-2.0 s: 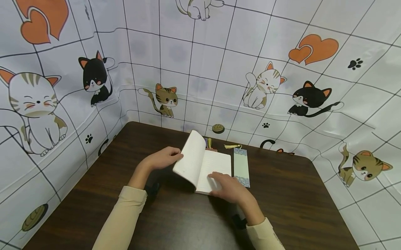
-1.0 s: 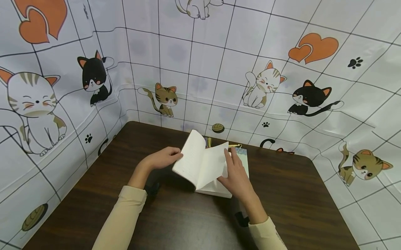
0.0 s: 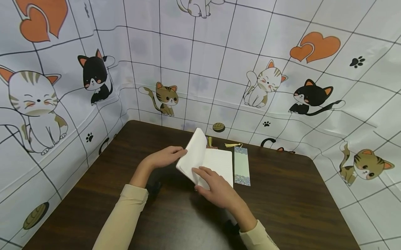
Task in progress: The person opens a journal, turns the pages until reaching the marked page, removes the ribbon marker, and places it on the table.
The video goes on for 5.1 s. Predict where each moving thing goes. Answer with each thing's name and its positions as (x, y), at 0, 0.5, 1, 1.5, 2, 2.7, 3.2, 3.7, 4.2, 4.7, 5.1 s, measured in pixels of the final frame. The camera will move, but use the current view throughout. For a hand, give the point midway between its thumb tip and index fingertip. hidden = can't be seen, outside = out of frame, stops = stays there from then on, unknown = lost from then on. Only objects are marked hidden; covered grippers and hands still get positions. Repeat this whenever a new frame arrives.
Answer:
right hand: (192, 178) (193, 177) (207, 182) (208, 182) (210, 182) (216, 174) (217, 161) (200, 171) (192, 178) (197, 178) (205, 182)

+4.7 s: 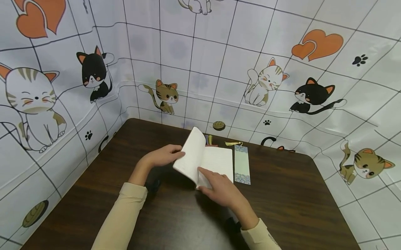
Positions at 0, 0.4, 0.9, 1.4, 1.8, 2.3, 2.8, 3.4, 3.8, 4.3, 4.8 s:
right hand: (197, 177) (205, 180) (208, 182) (210, 181) (214, 178) (217, 167) (219, 162) (200, 171) (195, 176) (200, 180) (209, 182)

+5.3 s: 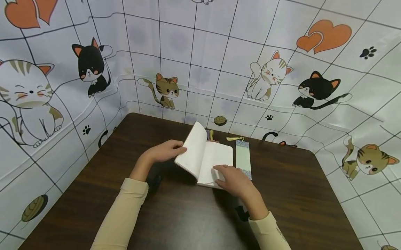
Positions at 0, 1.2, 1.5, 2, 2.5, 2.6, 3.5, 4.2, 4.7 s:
right hand: (213, 174) (213, 159) (201, 165) (194, 171) (200, 173) (202, 175) (214, 174) (225, 155) (214, 161)

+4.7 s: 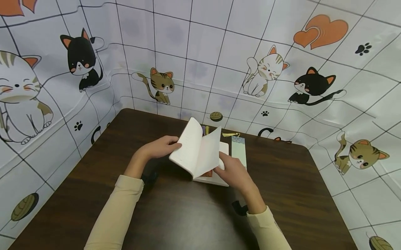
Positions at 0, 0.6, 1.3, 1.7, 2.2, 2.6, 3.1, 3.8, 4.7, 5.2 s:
red bookmark with tassel: (207, 174) (207, 174) (207, 174) (207, 174) (204, 157) (205, 156) (205, 154) (233, 143) (255, 154) (253, 157)
right hand: (210, 158) (196, 168) (189, 171) (195, 167) (208, 161) (208, 159) (210, 159) (238, 151) (260, 160) (254, 153)

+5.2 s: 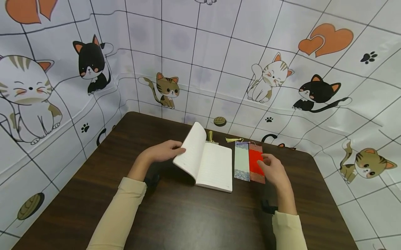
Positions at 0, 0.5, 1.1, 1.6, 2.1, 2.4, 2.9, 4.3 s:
right hand: (257, 158) (231, 160) (207, 176) (207, 177) (207, 176) (211, 175) (213, 177) (192, 174)

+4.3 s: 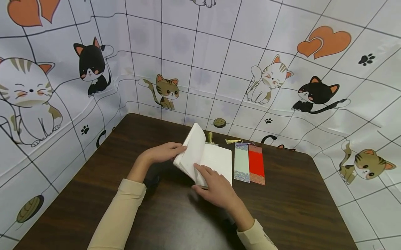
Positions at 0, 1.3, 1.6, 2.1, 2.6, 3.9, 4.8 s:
right hand: (192, 175) (206, 179) (209, 180) (220, 167) (204, 166) (203, 181) (211, 179)

